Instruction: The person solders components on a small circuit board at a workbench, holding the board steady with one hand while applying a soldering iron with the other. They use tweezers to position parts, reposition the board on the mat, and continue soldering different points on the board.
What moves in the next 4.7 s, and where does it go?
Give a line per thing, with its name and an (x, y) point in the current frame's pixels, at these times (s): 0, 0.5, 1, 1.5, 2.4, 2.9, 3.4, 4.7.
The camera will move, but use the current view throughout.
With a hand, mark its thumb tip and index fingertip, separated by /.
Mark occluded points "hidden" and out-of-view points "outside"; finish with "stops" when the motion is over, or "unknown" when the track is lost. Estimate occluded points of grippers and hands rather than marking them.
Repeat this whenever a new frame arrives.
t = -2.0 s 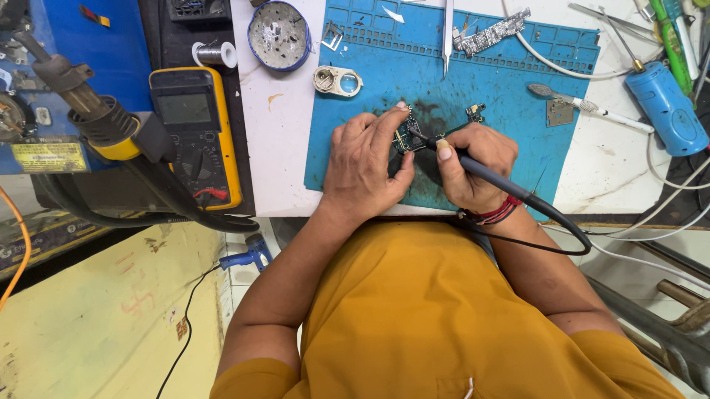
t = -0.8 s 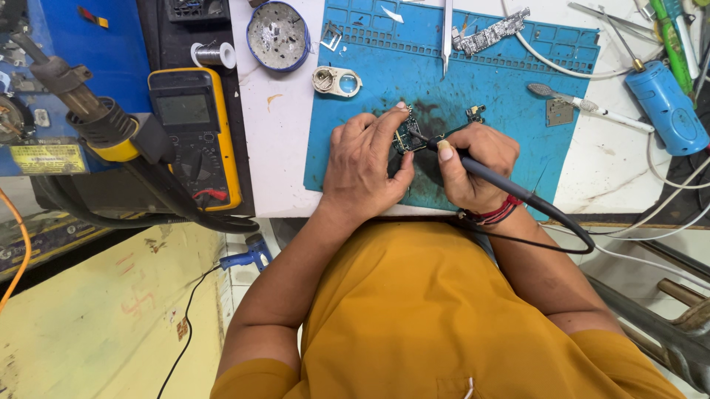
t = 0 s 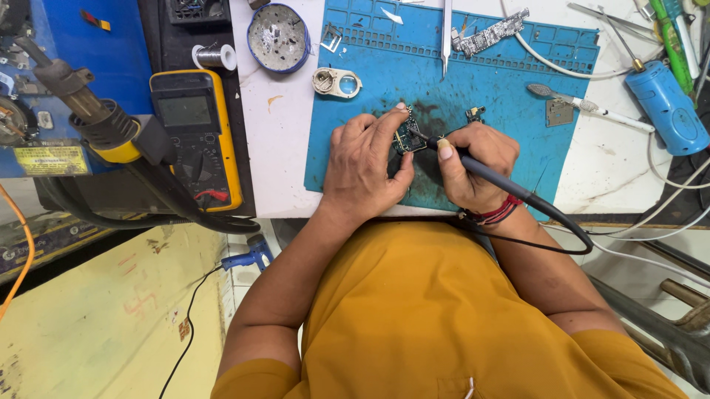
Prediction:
right hand: (441, 139)/(450, 147) (443, 138)/(450, 145) (444, 138)/(452, 145) (446, 135)/(461, 126) (443, 136)/(453, 142) stops

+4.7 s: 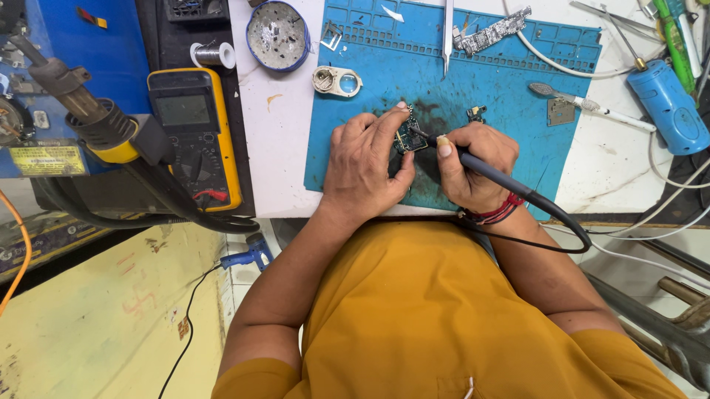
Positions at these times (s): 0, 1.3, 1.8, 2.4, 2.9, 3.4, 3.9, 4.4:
grey-handled soldering iron: (479, 166) (478, 167) (481, 149) (479, 162) (479, 166) stops
left hand: (409, 158)/(404, 110) (407, 157)/(403, 111) (405, 151)/(396, 98) (406, 156)/(399, 106) stops
right hand: (442, 137)/(452, 144) (440, 136)/(448, 143) (447, 124)/(457, 117) (443, 137)/(450, 143) stops

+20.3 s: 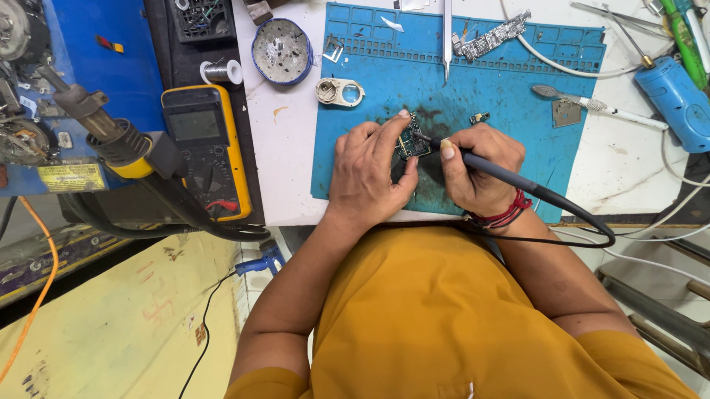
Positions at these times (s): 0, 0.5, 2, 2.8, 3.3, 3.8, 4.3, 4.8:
grey-handled soldering iron: (484, 165) (484, 165) (484, 166) (484, 167) (482, 163) (491, 136) (493, 120) (499, 128)
small green circuit board: (414, 141) (413, 141) (412, 141) (412, 141) (411, 138) (409, 123) (410, 111) (415, 118)
left hand: (413, 162)/(405, 115) (413, 162)/(405, 115) (412, 164)/(404, 117) (412, 163)/(404, 115) (411, 160)/(403, 112) (409, 146)/(400, 97) (411, 133)/(402, 84) (416, 139)/(407, 90)
right hand: (445, 140)/(454, 145) (445, 140)/(454, 145) (445, 141)/(453, 146) (444, 140)/(453, 145) (442, 137)/(451, 143) (453, 112)/(460, 119) (451, 98)/(458, 106) (459, 107)/(463, 115)

